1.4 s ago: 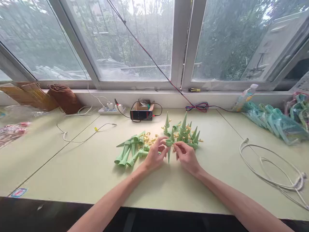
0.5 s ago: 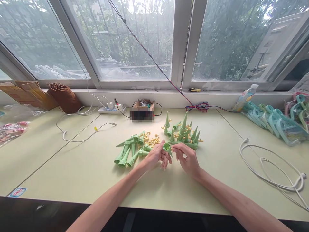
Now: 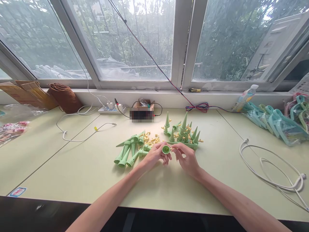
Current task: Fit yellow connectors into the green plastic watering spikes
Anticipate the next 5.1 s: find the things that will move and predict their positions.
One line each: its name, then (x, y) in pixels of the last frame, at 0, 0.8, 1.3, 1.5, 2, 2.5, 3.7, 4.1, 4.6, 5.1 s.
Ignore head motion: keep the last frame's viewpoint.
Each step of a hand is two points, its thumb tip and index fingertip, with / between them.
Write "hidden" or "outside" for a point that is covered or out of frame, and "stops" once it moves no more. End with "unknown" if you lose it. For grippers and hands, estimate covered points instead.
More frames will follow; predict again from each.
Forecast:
left hand: (167, 141)/(172, 152) (169, 146)/(168, 139) (169, 147)/(165, 136) (170, 147)/(168, 144) (164, 142)/(169, 144) (167, 141)/(167, 150) (170, 149)/(170, 144) stops

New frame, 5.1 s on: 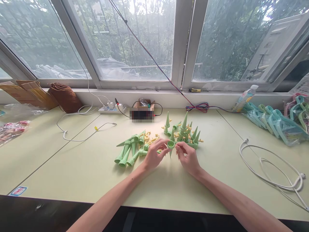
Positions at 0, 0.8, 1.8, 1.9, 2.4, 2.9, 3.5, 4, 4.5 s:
left hand: (170, 148)/(171, 143) (166, 140)/(172, 144) (169, 149)/(168, 138) (170, 149)/(168, 137) (166, 140)/(168, 146) (168, 143)/(171, 146) (173, 151)/(171, 144) (171, 151)/(169, 139) (165, 139)/(167, 145)

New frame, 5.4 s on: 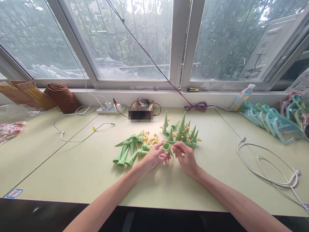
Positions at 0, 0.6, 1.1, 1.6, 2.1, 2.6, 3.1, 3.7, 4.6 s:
left hand: (170, 146)/(170, 148) (168, 147)/(165, 140) (169, 152)/(168, 146) (165, 142)/(166, 143) (169, 146)/(168, 146) (171, 152)/(170, 150) (169, 153)/(173, 152) (163, 152)/(173, 153) (170, 146)/(168, 152)

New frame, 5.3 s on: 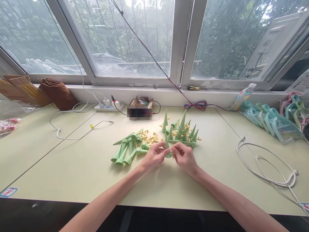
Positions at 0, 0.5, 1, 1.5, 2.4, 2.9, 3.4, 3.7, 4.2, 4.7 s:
green plastic watering spike: (168, 148) (169, 149) (171, 151) (169, 152) (169, 154) (169, 154) (169, 154) (169, 155) (167, 153) (167, 153)
left hand: (171, 149)/(165, 153) (170, 151)/(168, 157) (168, 151)/(173, 147) (170, 148)/(171, 143) (172, 150)/(171, 146) (170, 150)/(170, 147) (171, 150)/(171, 145) stops
right hand: (172, 148)/(173, 154) (172, 147)/(175, 153) (172, 143)/(175, 150) (173, 146)/(174, 151) (172, 147)/(174, 152) (171, 147)/(173, 153) (172, 147)/(173, 152) (172, 147)/(173, 153) (175, 145)/(171, 148) (177, 143)/(173, 148)

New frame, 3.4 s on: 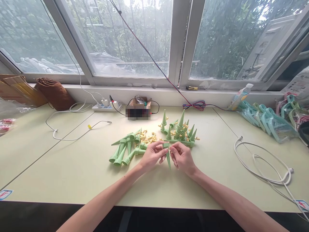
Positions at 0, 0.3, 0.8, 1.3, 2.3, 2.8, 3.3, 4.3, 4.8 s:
green plastic watering spike: (168, 153) (167, 154) (166, 153) (165, 152) (166, 156) (167, 163) stops
yellow threaded connector: (169, 150) (169, 149) (169, 147) (170, 147) hidden hidden hidden (171, 158) (171, 157)
yellow valve connector: hidden hidden hidden hidden hidden hidden (158, 134) (175, 146) (176, 146)
left hand: (169, 150)/(170, 145) (169, 149)/(168, 146) (167, 147)/(168, 143) (168, 147)/(168, 144) (175, 163)/(176, 166) (174, 163)/(172, 169) (173, 163)/(170, 168) (166, 148)/(168, 146) (167, 149)/(167, 147)
right hand: (170, 147)/(172, 152) (170, 147)/(172, 153) (174, 145)/(170, 147) (176, 143)/(172, 147) (169, 139)/(168, 142) (163, 139)/(160, 141) (164, 138)/(162, 140) (175, 143)/(176, 145) (176, 143)/(176, 143)

